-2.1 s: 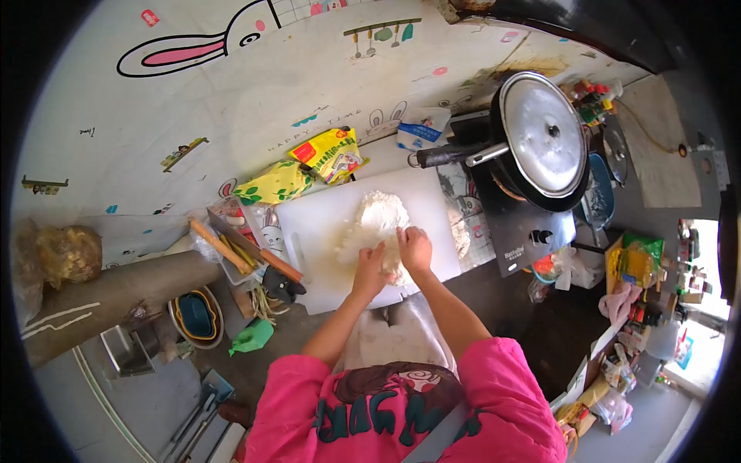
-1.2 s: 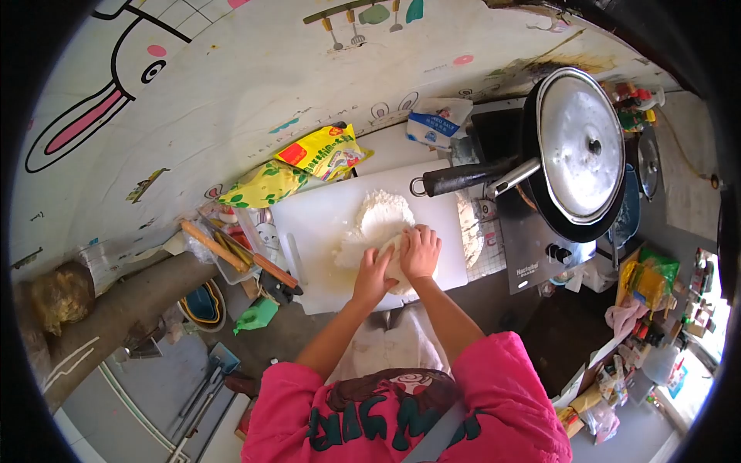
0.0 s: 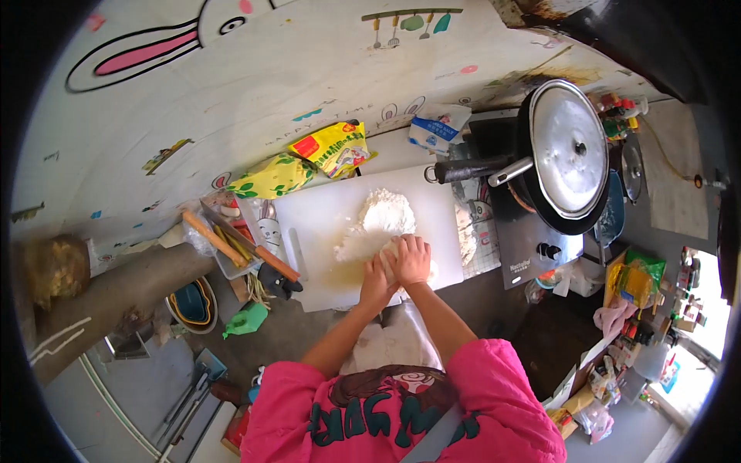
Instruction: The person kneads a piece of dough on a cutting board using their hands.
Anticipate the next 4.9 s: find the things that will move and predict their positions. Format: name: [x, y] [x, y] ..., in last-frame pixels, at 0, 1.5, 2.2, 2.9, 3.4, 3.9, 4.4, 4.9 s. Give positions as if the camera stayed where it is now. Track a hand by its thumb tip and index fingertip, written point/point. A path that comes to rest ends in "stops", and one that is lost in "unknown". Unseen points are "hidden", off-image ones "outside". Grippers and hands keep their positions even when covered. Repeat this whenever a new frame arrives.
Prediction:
pale lump of dough: [396, 259] [383, 251] [387, 246] [393, 260] [395, 243] [396, 241] [397, 268] [397, 245]
left hand: [400, 282]/[379, 252] [390, 273]/[372, 236] [387, 272]/[369, 230] [389, 256]/[389, 255] [391, 246]/[385, 235] [391, 230]/[385, 226] [394, 278]/[389, 266] [395, 250]/[390, 231]
right hand: [389, 252]/[396, 241] [379, 252]/[389, 237] [383, 227]/[390, 214] [390, 262]/[393, 255] [396, 235]/[400, 235] [403, 215]/[406, 220] [400, 266]/[407, 260] [396, 242]/[403, 234]

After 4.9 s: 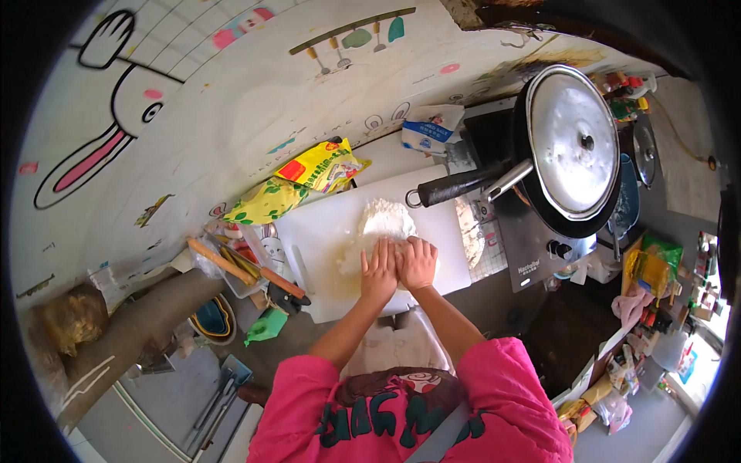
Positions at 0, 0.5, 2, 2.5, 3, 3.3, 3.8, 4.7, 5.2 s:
pale lump of dough: [398, 256] [400, 258] [392, 262] [387, 273] [387, 284] [389, 270] [387, 264] [373, 275] [376, 267]
left hand: [396, 261]/[390, 242] [389, 260]/[380, 234] [391, 284]/[376, 246] [382, 283]/[372, 253] [383, 303]/[384, 289] [391, 295]/[379, 269] [395, 282]/[374, 250] [374, 284]/[363, 269] [366, 274]/[363, 262]
right hand: [397, 253]/[404, 244] [411, 245]/[415, 235] [381, 242]/[387, 233] [383, 251]/[383, 243] [389, 282]/[391, 275] [384, 269]/[383, 258] [380, 242]/[382, 238] [380, 280]/[388, 279] [366, 258]/[374, 247]

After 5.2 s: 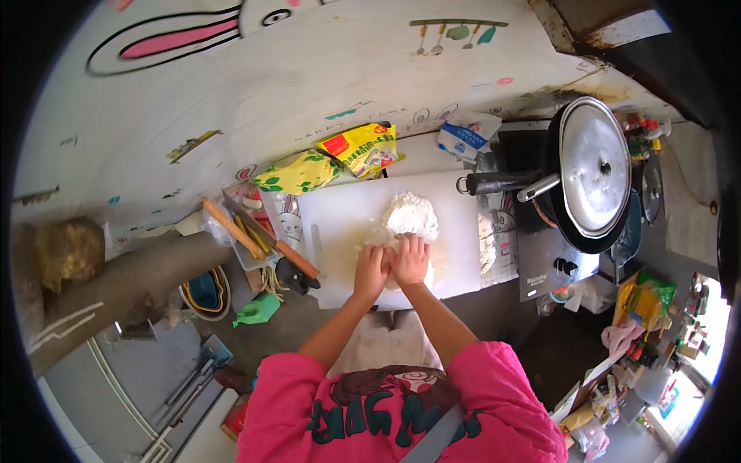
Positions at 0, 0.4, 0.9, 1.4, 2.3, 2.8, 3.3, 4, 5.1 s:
pale lump of dough: [396, 257] [397, 256] [399, 274] [393, 268] [395, 264] [397, 278] [401, 263] [408, 258] [395, 255]
left hand: [385, 264]/[384, 250] [388, 251]/[385, 237] [390, 273]/[386, 261] [386, 273]/[379, 263] [389, 265]/[382, 252] [380, 307]/[387, 288] [391, 279]/[383, 255] [394, 257]/[376, 245] [395, 271]/[384, 248]
right hand: [388, 247]/[398, 238] [393, 229]/[397, 230] [402, 254]/[402, 260] [386, 260]/[393, 251] [396, 240]/[399, 241] [387, 282]/[394, 274] [389, 243]/[390, 239] [426, 256]/[434, 258] [398, 225]/[402, 225]

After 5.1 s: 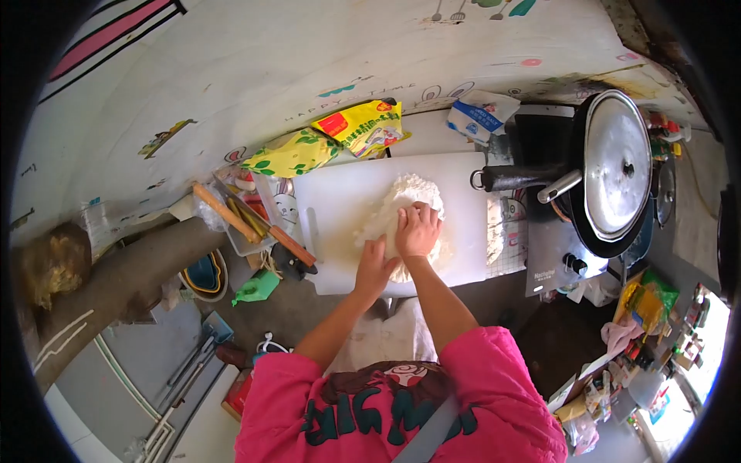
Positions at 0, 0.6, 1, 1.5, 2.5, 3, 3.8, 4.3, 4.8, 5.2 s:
pale lump of dough: [397, 243] [399, 258] [397, 255] [396, 240] [399, 264] [406, 247] [401, 264] [403, 258] [405, 248] [412, 248]
left hand: [397, 260]/[385, 235] [396, 265]/[387, 241] [392, 270]/[386, 248] [396, 262]/[382, 233] [396, 294]/[391, 268] [410, 272]/[387, 237] [389, 274]/[388, 249] [404, 292]/[384, 250] [402, 276]/[382, 233] [392, 258]/[377, 227]
right hand: [402, 211]/[405, 211] [408, 243]/[416, 243] [390, 253]/[402, 241] [398, 215]/[404, 215] [391, 264]/[399, 257] [393, 233]/[396, 227] [389, 253]/[402, 255] [388, 250]/[395, 250] [377, 236]/[389, 230] [438, 228]/[445, 226]

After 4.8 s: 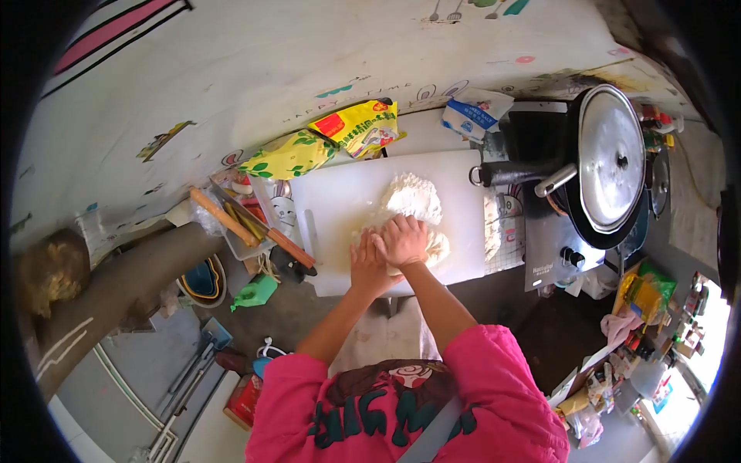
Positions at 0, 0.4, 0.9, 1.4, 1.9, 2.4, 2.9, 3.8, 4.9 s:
left hand: [402, 275]/[380, 233] [391, 257]/[375, 227] [399, 262]/[386, 250] [405, 263]/[401, 245] [410, 259]/[403, 238] [401, 255]/[397, 235] [402, 277]/[396, 249] [407, 265]/[389, 236] [406, 269]/[387, 242]
right hand: [375, 235]/[387, 229] [436, 226]/[442, 224] [412, 259]/[432, 251] [404, 244]/[420, 232] [412, 212]/[417, 214] [425, 215]/[424, 221] [402, 256]/[413, 249] [413, 211]/[415, 214] [397, 216]/[406, 221]

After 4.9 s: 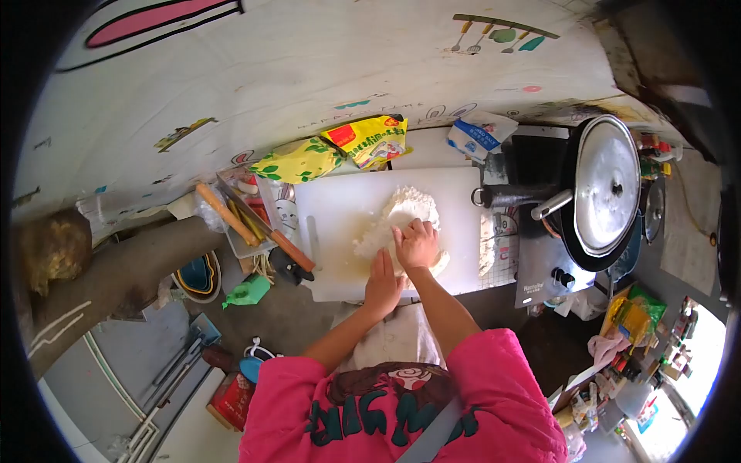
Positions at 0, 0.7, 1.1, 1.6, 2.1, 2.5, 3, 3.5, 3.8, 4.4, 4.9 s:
pale lump of dough: [406, 253] [404, 266] [410, 276] [407, 256] [409, 258] [417, 258] [407, 270] [406, 255] [402, 249] [403, 264] [403, 265]
left hand: [402, 279]/[386, 251] [398, 281]/[393, 253] [400, 299]/[396, 273] [408, 284]/[392, 246] [405, 284]/[394, 243] [408, 264]/[390, 242] [402, 285]/[393, 265] [395, 256]/[387, 243] [396, 258]/[388, 239] [402, 274]/[390, 249] [403, 290]/[395, 261]
right hand: [397, 227]/[406, 233] [398, 249]/[403, 250] [394, 286]/[405, 271] [393, 252]/[398, 245] [400, 246]/[408, 240] [436, 249]/[449, 247] [413, 254]/[426, 252] [394, 252]/[399, 239] [399, 237]/[400, 228] [405, 253]/[410, 253] [398, 270]/[405, 263]

